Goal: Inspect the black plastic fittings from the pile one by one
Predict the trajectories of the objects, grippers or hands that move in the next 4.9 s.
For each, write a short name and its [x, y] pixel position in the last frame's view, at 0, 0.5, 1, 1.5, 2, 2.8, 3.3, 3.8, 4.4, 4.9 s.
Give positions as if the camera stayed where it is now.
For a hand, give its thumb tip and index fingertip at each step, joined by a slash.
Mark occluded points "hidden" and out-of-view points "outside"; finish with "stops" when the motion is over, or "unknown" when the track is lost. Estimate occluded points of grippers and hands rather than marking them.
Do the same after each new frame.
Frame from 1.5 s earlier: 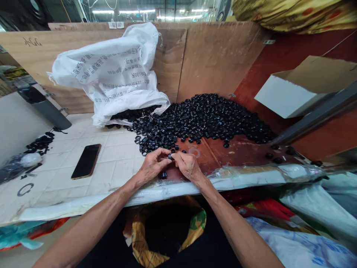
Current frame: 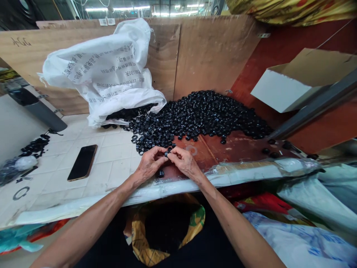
black plastic fitting: [166, 155] [167, 154] [166, 155] [166, 155] [167, 157] [159, 168] [158, 172] [165, 176] stops
left hand: [169, 158]/[167, 153] [169, 159]/[167, 153] [168, 158]/[167, 154] [169, 158]/[167, 153] [167, 162]/[167, 157] [160, 173]/[160, 167] [157, 175]/[160, 170] [145, 157]/[146, 152] [158, 161]/[160, 156] [157, 160]/[156, 155]
right hand: [169, 155]/[171, 159] [170, 155]/[168, 151] [170, 153]/[173, 162] [169, 156]/[170, 157] [169, 159]/[169, 160] [162, 170]/[161, 168] [161, 170]/[162, 175] [180, 154]/[177, 150] [170, 161]/[168, 156] [161, 158]/[160, 152]

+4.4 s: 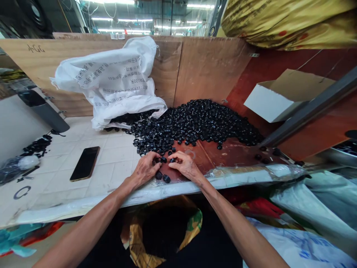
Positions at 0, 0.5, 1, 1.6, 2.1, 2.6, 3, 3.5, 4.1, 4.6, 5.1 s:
black plastic fitting: [163, 160] [160, 157] [160, 158] [161, 157] [160, 158] [161, 159] [161, 158] [161, 159] [161, 159] [160, 163] [160, 177]
left hand: [159, 164]/[161, 158] [159, 162]/[157, 158] [161, 162]/[159, 158] [161, 162]/[159, 156] [162, 163]/[160, 156] [163, 163]/[159, 157] [162, 164]/[159, 158] [162, 163]/[159, 157] [161, 163]/[160, 158] [161, 167]/[161, 163] [161, 185]/[159, 176]
right hand: [170, 164]/[169, 159] [163, 160]/[161, 155] [164, 161]/[162, 156] [164, 161]/[163, 156] [163, 160]/[163, 158] [164, 160]/[162, 160] [163, 159]/[163, 153] [164, 157]/[166, 165] [164, 159]/[165, 162] [163, 164]/[164, 166] [161, 181]/[162, 179]

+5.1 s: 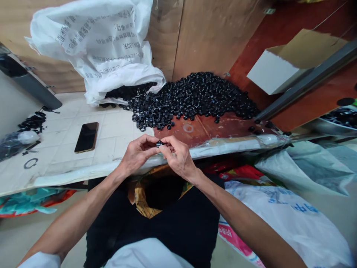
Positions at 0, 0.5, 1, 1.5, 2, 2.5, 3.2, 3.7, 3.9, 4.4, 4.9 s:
black plastic fitting: [160, 144] [161, 171] hidden hidden hidden hidden hidden hidden hidden hidden hidden
left hand: [161, 150]/[158, 144] [154, 181]/[164, 176] [160, 196]/[165, 194] [156, 150]/[162, 146] [159, 130]/[161, 124] [156, 136]/[158, 131] [160, 133]/[159, 128] stops
right hand: [160, 146]/[161, 146] [159, 168]/[165, 177] [163, 180]/[166, 188] [166, 151]/[161, 147] [170, 133]/[166, 126] [166, 131]/[164, 130] [163, 133]/[160, 129] [162, 133]/[162, 127] [162, 132]/[163, 129] [163, 131]/[163, 135] [163, 133]/[163, 135]

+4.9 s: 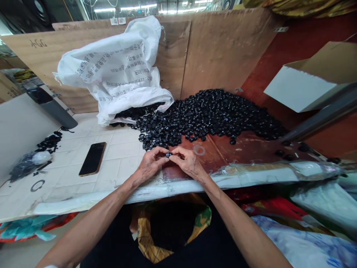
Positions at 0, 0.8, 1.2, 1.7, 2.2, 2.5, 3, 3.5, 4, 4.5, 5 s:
black plastic fitting: [168, 154] [168, 152] [168, 153] [168, 153] [167, 153] [168, 153] [169, 158] [161, 171] [160, 171] [168, 161] [168, 161]
left hand: [170, 159]/[168, 154] [170, 157]/[167, 152] [170, 158]/[168, 153] [170, 158]/[167, 152] [168, 157]/[166, 152] [168, 158]/[167, 152] [171, 164]/[169, 157] [163, 178]/[163, 171] [160, 175]/[164, 168] [164, 153]/[167, 147] [163, 158]/[167, 151]
right hand: [171, 157]/[171, 159] [170, 154]/[169, 149] [171, 152]/[173, 157] [170, 154]/[170, 156] [170, 156]/[174, 161] [170, 156]/[170, 157] [173, 160]/[171, 162] [164, 174]/[163, 174] [164, 170]/[166, 175] [177, 149]/[174, 144] [174, 150]/[174, 148]

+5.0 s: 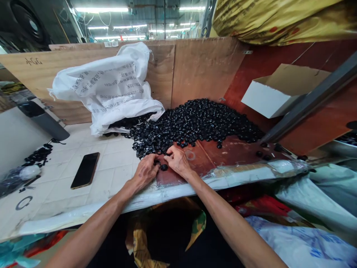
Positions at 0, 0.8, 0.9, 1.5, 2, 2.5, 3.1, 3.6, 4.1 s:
black plastic fitting: hidden [158, 155] [158, 155] [159, 155] [158, 154] [159, 154] [159, 155] [160, 154] [161, 179]
black plastic fitting: hidden hidden hidden hidden hidden [192, 162] [211, 166] stops
left hand: [157, 165]/[160, 158] [156, 159]/[156, 154] [156, 159]/[156, 154] [158, 158]/[156, 154] [160, 158]/[157, 154] [161, 159]/[158, 155] [162, 159]/[159, 155] [160, 159]/[159, 155] [164, 183]/[163, 176]
right hand: [167, 157]/[166, 155] [162, 159]/[160, 154] [162, 159]/[160, 154] [163, 156]/[161, 152] [161, 157]/[161, 153] [162, 156]/[160, 155] [162, 155]/[162, 159] [162, 154]/[160, 157] [167, 176]/[164, 182]

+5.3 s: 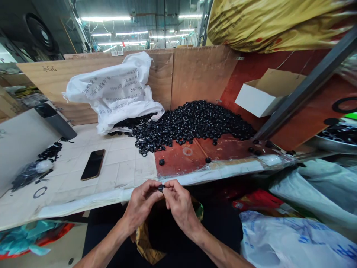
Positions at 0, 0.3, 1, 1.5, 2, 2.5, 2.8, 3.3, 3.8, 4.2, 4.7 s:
black plastic fitting: [162, 162] [162, 162] [156, 186] hidden hidden hidden hidden hidden hidden hidden hidden
handful of black plastic fittings: hidden hidden [155, 144] [158, 146] [167, 150] [167, 150] [168, 150] [163, 154] [166, 157] stops
left hand: [162, 192]/[162, 186] [160, 195]/[165, 190] [159, 173]/[161, 177] [160, 154]/[149, 141] [168, 159]/[160, 143] [169, 164]/[165, 156] [173, 164]/[163, 148] [173, 163]/[159, 147] [167, 169]/[167, 164] [166, 166]/[167, 166] [164, 165]/[164, 159]
right hand: [165, 188]/[164, 192] [166, 185]/[169, 194] [198, 158]/[196, 158] [192, 148]/[190, 141] [180, 150]/[173, 148] [180, 148]/[183, 141] [180, 136]/[187, 131] [168, 143]/[169, 141] [177, 159]/[171, 156] [173, 162]/[169, 160] [170, 162]/[167, 159]

